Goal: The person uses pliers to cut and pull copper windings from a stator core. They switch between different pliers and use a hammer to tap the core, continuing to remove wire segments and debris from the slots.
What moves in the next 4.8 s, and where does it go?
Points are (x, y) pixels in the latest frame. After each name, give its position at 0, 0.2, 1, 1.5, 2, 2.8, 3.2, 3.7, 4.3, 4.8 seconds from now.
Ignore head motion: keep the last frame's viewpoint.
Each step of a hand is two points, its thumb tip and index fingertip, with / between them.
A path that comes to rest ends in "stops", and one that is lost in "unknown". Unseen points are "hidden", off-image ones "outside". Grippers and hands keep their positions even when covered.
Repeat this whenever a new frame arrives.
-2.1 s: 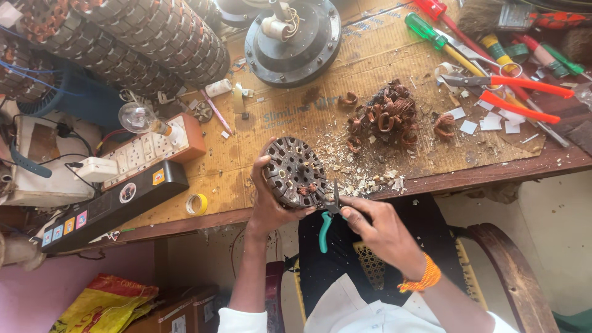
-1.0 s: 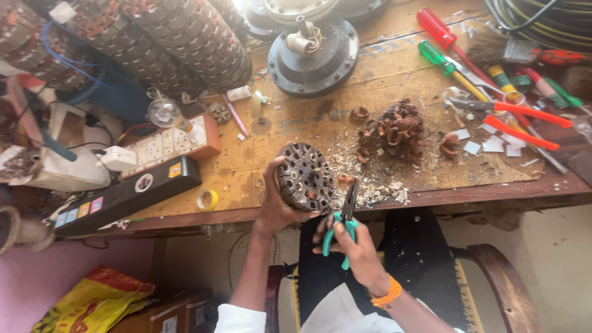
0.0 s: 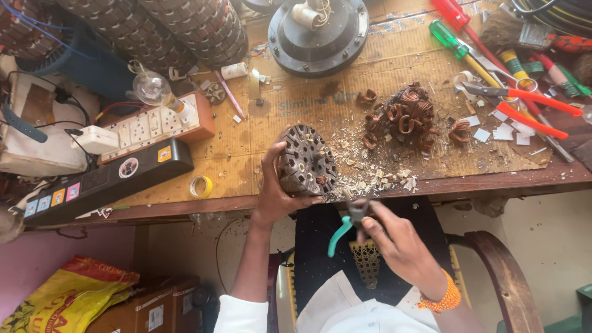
teal-handled long-nose pliers: (354, 219) (341, 215) (332, 217) (334, 213) (338, 220) (338, 211) (337, 221) (457, 133) (449, 139) (462, 126)
small copper wire coil piece: (321, 180) (322, 181) (320, 181) (318, 181) (319, 181) (328, 183) (330, 179) (421, 101) hidden hidden
right hand: (365, 221)/(355, 203) (351, 210)/(344, 211) (349, 220)/(318, 214) (351, 227)/(321, 206) (348, 209)/(315, 214) (334, 222)/(334, 219) (326, 226)/(327, 227) (445, 140)/(455, 121) (452, 130)/(464, 126) (468, 120)/(479, 105)

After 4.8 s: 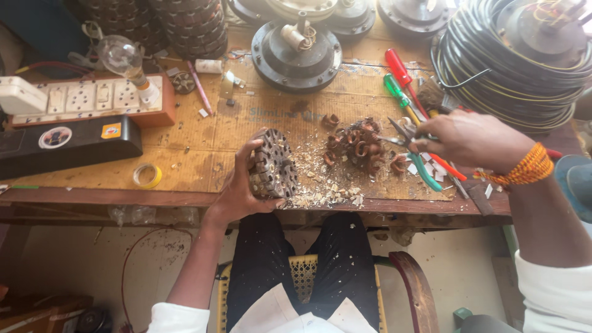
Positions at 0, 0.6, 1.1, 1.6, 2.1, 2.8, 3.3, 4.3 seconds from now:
teal-handled long-nose pliers: (414, 151) (455, 134) stops
right hand: (417, 148)/(422, 139) (484, 113)/(482, 105) (314, 197)/(308, 188) (308, 197)/(291, 181) (320, 188)/(304, 175) (313, 190)/(302, 176) (308, 160)/(303, 143) (285, 147)/(285, 133)

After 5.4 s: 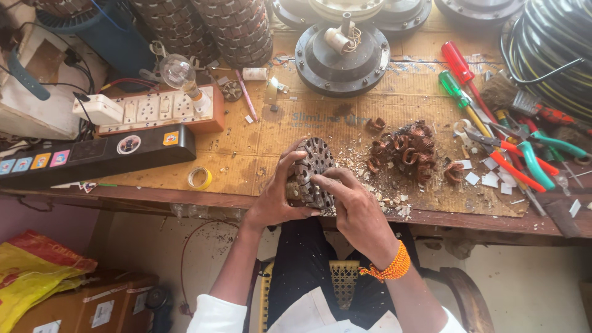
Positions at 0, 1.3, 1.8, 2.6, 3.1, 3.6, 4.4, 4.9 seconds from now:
round slotted metal stator core: (313, 174) (298, 176) (331, 170) (329, 170) (333, 171) (327, 161) (339, 164) (343, 164)
left hand: (317, 216)/(303, 151) (292, 181)/(288, 164) (323, 187)/(324, 166) (322, 178)/(324, 172) (324, 189)/(323, 164) (313, 177)/(310, 160) (314, 175)/(315, 167) (324, 169)/(319, 149)
right hand: (338, 197)/(314, 176) (308, 213)/(297, 134) (336, 201)/(352, 120) (328, 204)/(343, 133) (330, 205)/(332, 131) (326, 199)/(328, 165) (339, 206)/(338, 171) (338, 205)/(340, 172)

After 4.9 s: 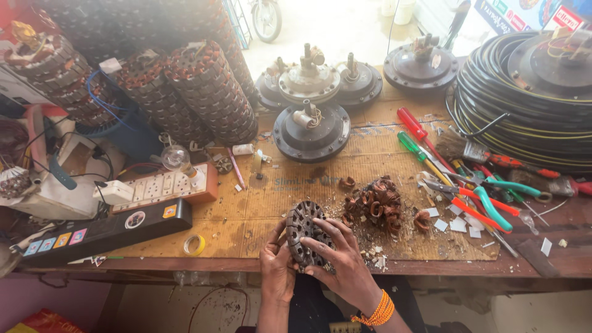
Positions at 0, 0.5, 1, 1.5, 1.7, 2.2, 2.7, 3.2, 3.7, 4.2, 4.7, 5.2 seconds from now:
left hand: (293, 238)/(289, 219) (298, 258)/(292, 238) (296, 253)/(296, 245) (293, 263)/(291, 245) (298, 262)/(285, 244) (318, 263)/(290, 238) (295, 250)/(279, 231) (295, 259)/(262, 239) (289, 252)/(261, 230) (287, 252)/(272, 237) (288, 253)/(268, 250) (295, 261)/(268, 232)
right hand: (303, 273)/(302, 241) (306, 277)/(317, 239) (310, 280)/(312, 255) (315, 282)/(310, 244) (316, 274)/(321, 237) (323, 273)/(314, 256) (326, 266)/(309, 236) (333, 270)/(299, 245) (324, 268)/(298, 243) (322, 269)/(298, 248) (324, 271)/(299, 249) (327, 274)/(302, 248)

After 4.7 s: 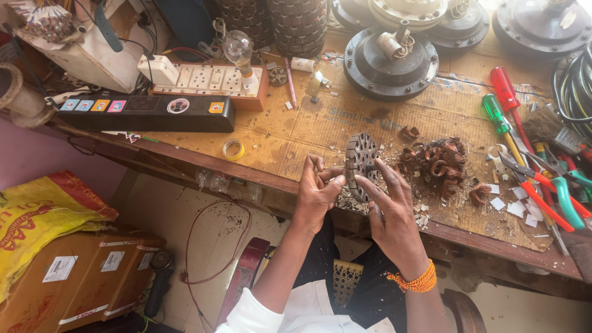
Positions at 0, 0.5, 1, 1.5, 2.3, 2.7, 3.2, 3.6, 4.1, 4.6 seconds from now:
left hand: (342, 177)/(321, 168) (350, 186)/(325, 150) (368, 199)/(349, 169) (344, 180)/(344, 165) (344, 178)/(345, 168) (346, 172)/(349, 165) (340, 169)/(334, 151) (374, 190)/(351, 161) (355, 179)/(345, 164) (356, 184)/(344, 162)
right hand: (375, 205)/(359, 176) (376, 209)/(363, 175) (415, 199)/(414, 185) (388, 197)/(370, 175) (379, 201)/(363, 179) (377, 199)/(362, 176) (376, 198)/(364, 175) (385, 192)/(368, 171) (386, 194)/(379, 178) (399, 189)/(390, 168)

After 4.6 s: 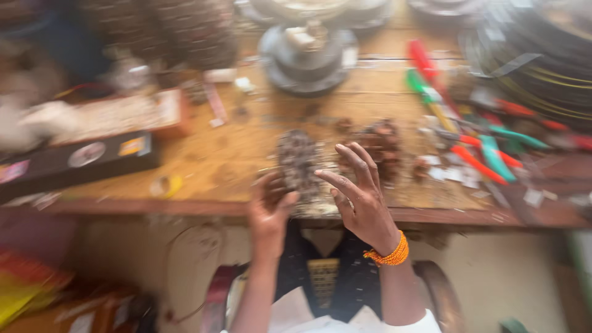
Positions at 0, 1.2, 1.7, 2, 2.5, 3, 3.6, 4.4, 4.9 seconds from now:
round slotted metal stator core: (297, 165) (303, 173) (292, 166) (265, 160) (292, 203) (288, 208) (301, 238) (292, 228) (291, 235)
paintbrush with red-orange handle: (500, 104) (543, 165) (511, 157) (486, 151) (424, 136) (441, 221) (399, 263) (412, 258) (443, 222)
left hand: (294, 194)/(279, 174) (295, 214)/(270, 165) (303, 215)/(270, 136) (282, 206)/(236, 131) (297, 250)/(281, 162) (310, 262)/(253, 178) (297, 300)/(268, 199) (297, 274)/(262, 193) (283, 301)/(250, 191)
right hand: (336, 188)/(319, 173) (516, 139)/(516, 122) unknown

